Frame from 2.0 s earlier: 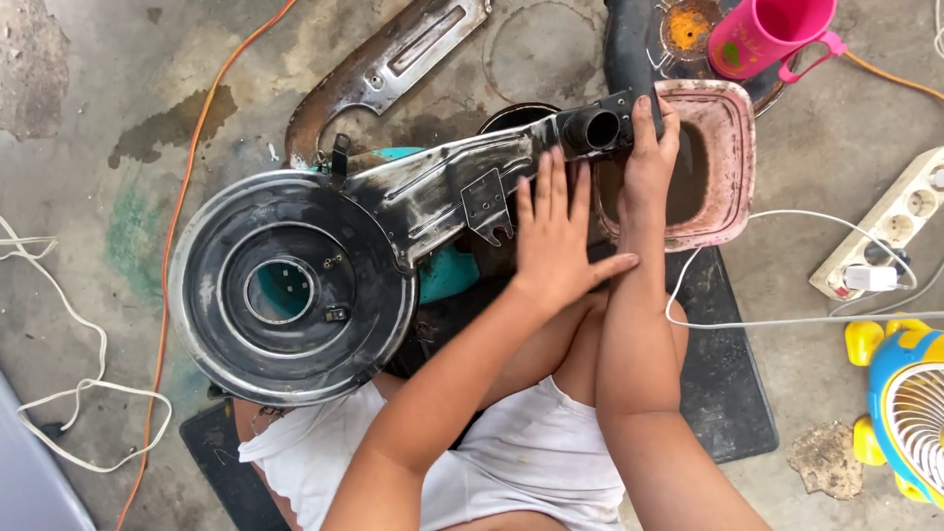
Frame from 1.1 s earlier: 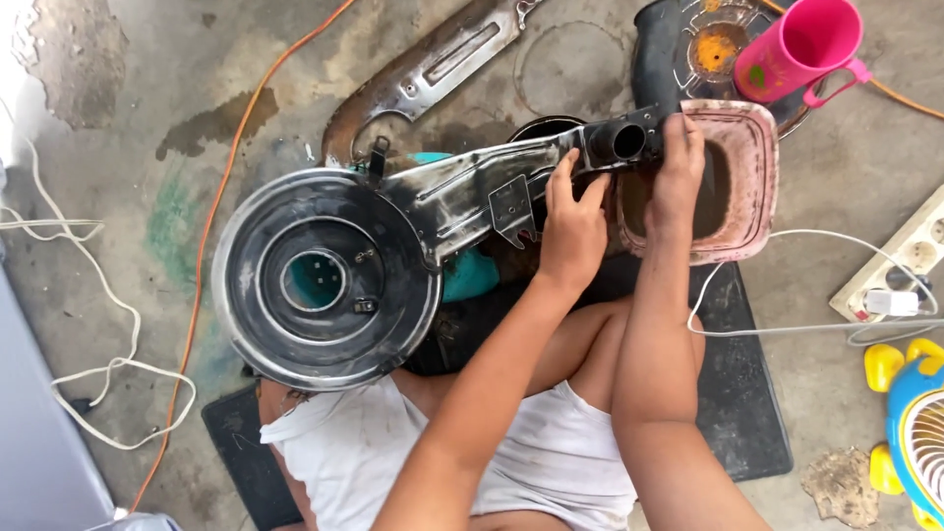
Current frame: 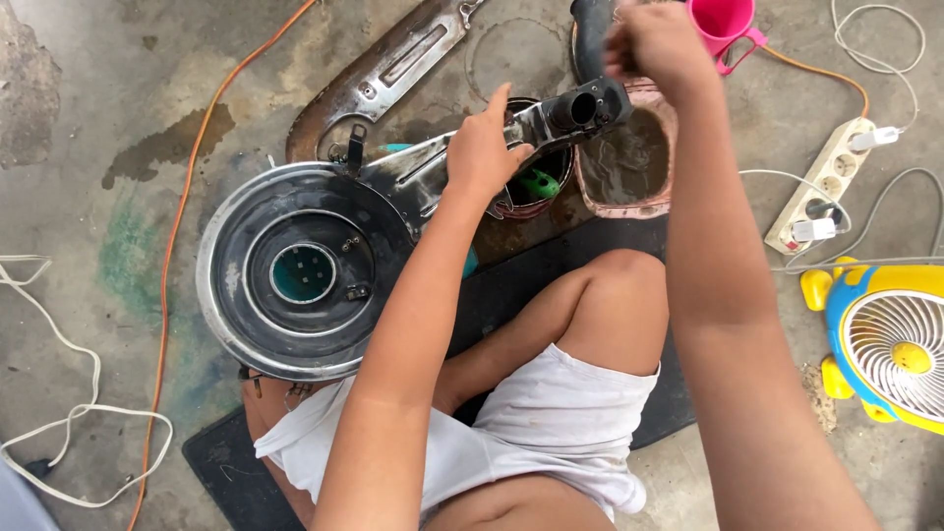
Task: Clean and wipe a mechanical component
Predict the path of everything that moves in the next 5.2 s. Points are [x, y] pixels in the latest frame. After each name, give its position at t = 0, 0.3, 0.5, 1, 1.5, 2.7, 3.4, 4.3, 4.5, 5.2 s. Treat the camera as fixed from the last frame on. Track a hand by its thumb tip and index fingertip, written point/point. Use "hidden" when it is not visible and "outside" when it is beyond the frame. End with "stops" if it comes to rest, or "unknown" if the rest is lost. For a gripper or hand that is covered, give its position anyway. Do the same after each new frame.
folded reddish-brown sandpaper strip: hidden hidden hidden hidden hidden hidden hidden [573, 149] [541, 162] [536, 154]
left hand: [529, 148]/[503, 82] [526, 144]/[502, 101] [529, 142]/[503, 105] [528, 140]/[503, 105] [529, 142]/[504, 107] [524, 142]/[501, 109] [523, 142]/[501, 108] [497, 143]/[504, 118] [532, 175]/[541, 139] [541, 162]/[542, 129]
right hand: [621, 1]/[610, 43] [558, 129]/[554, 113] [564, 134]/[555, 109] [549, 176]/[553, 124] [577, 171]/[591, 128] [559, 174]/[560, 129] [565, 171]/[581, 124] [577, 155]/[578, 151] [568, 154]/[569, 144] [550, 165]/[541, 171]

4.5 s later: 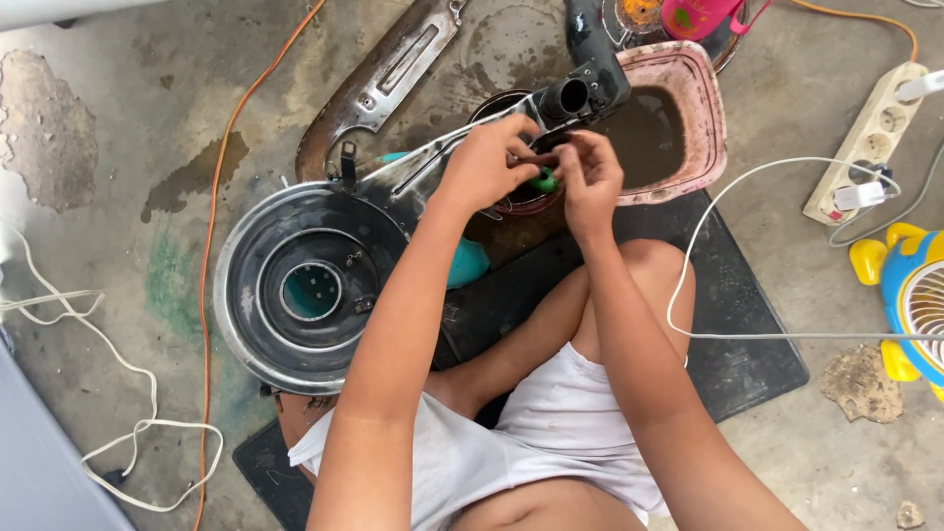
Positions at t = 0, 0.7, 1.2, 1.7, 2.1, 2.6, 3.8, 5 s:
folded reddish-brown sandpaper strip: [541, 158] [536, 150] [544, 122] [527, 101] [535, 107] [532, 105] [555, 137] [551, 137]
left hand: [532, 173]/[538, 135] [540, 159]/[539, 124] [536, 111]/[520, 92] [520, 100]/[502, 69] [513, 105]/[502, 76] [533, 98]/[519, 85] [549, 114]/[532, 120] [545, 110]/[525, 113]
right hand: [568, 146]/[569, 136] [552, 159]/[544, 166] [564, 123]/[568, 140] [544, 116]/[564, 159] [552, 120]/[557, 150] [554, 122]/[558, 152] [573, 146]/[575, 177] [568, 143]/[574, 175]

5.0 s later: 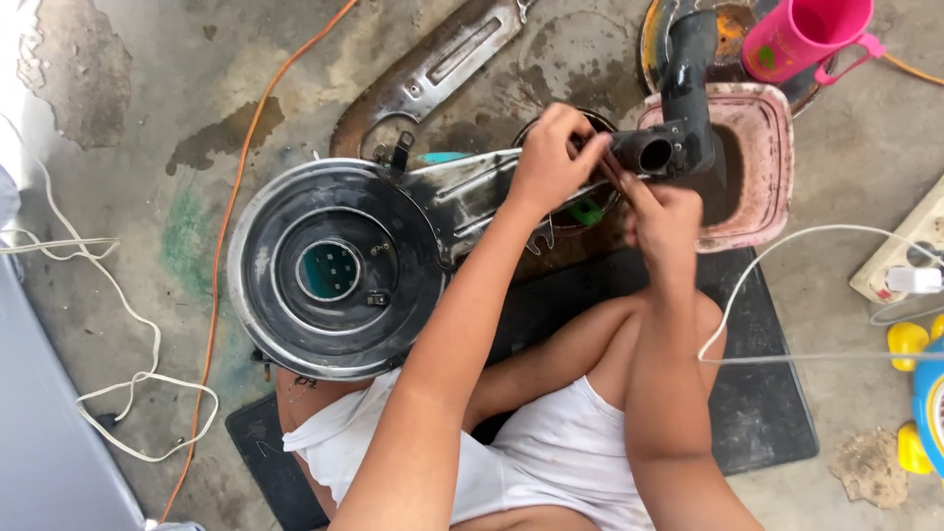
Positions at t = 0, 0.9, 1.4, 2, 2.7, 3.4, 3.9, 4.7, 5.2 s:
left hand: [609, 139]/[586, 137] [600, 133]/[594, 127] [580, 175]/[554, 150] stops

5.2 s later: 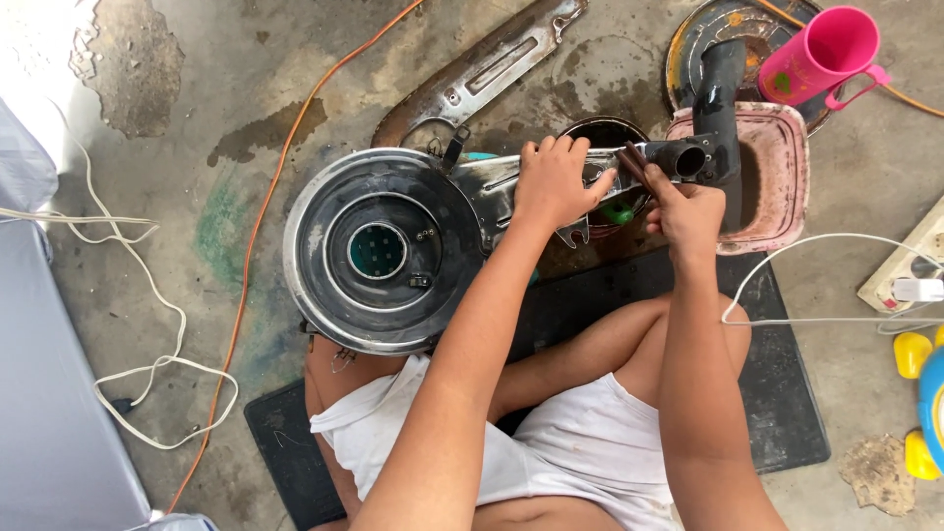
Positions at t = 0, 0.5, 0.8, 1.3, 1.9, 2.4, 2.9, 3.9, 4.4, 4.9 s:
black metal air cleaner housing: [460, 208] [459, 212] [460, 213] [460, 216] [463, 206] [458, 214] [458, 228] stops
folded reddish-brown sandpaper strip: [634, 164] [643, 176] [642, 173] [639, 172] [642, 176] [701, 192] [676, 193] [646, 185] [655, 177] [656, 187]
left hand: [612, 171]/[584, 152] [610, 172]/[582, 151] [612, 172]/[584, 149] [613, 172]/[585, 151] [610, 169]/[583, 152] [614, 168]/[582, 151] [605, 154]/[569, 138] [604, 157]/[569, 141] [604, 155]/[569, 145] [618, 170]/[574, 136]
right hand: [650, 169]/[651, 200] [659, 188]/[659, 216] [659, 184]/[658, 213] [657, 177]/[658, 208] [665, 175]/[685, 181] [699, 190]/[750, 178] [691, 179]/[704, 163] [665, 158]/[670, 144] [645, 180]/[637, 184] [660, 193]/[650, 192]

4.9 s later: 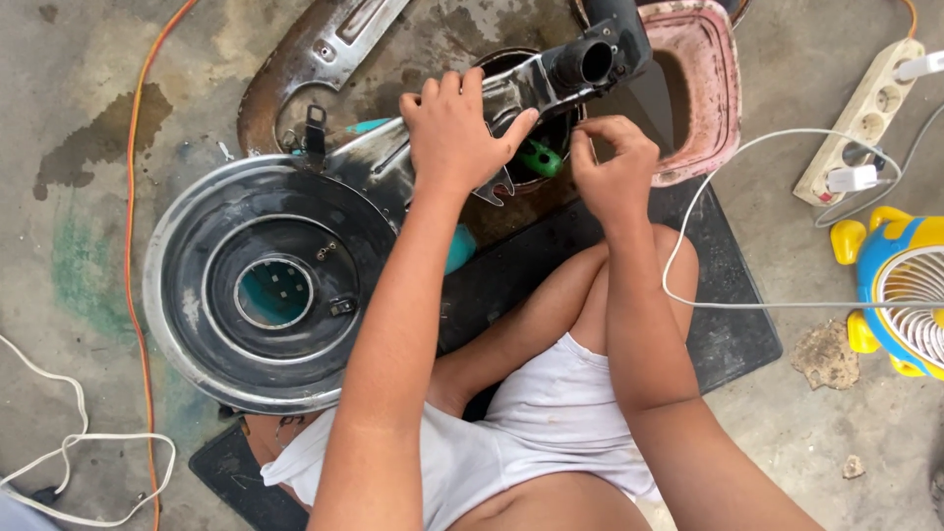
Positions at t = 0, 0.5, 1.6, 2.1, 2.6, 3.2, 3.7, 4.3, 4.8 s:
folded reddish-brown sandpaper strip: [578, 125] hidden [586, 120] [606, 122] [593, 90] [582, 87] [586, 82] hidden hidden
left hand: [533, 112]/[475, 78] [499, 128]/[466, 53] [526, 114]/[479, 63] [525, 112]/[479, 64] [528, 111]/[481, 66] [529, 108]/[479, 60] [528, 111]/[484, 67] stops
right hand: [583, 132]/[573, 133] [509, 170]/[502, 163] [564, 161]/[586, 140] [611, 138]/[605, 103] [601, 99]/[596, 76] [583, 97]/[581, 80] [584, 97]/[583, 91] [595, 85]/[595, 85] [590, 86]/[591, 87]

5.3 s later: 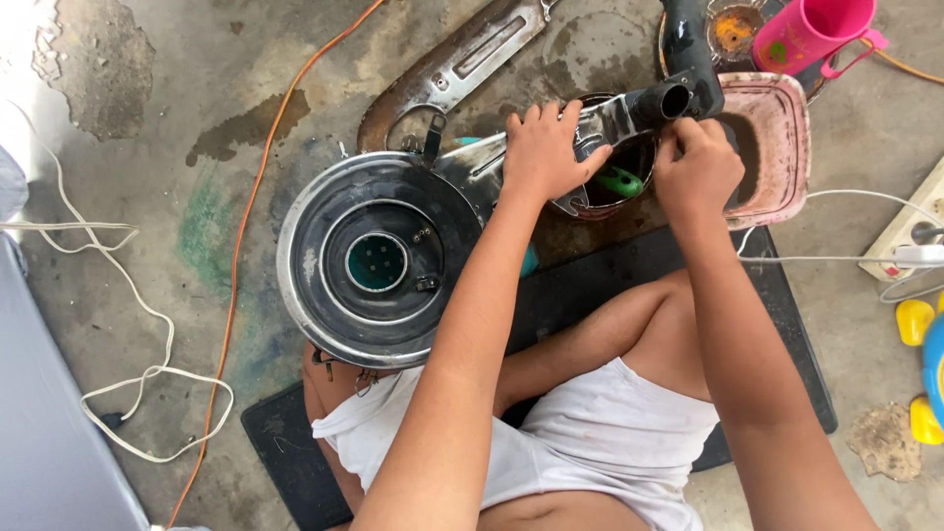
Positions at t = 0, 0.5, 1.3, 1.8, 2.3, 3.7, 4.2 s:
folded reddish-brown sandpaper strip: hidden hidden hidden [632, 183] [669, 128] stops
right hand: [668, 132]/[668, 135] [648, 200]/[628, 169] [627, 191]/[620, 201] [664, 192]/[656, 183] [685, 148]/[679, 129] [685, 130]/[672, 139] [682, 130]/[675, 136]

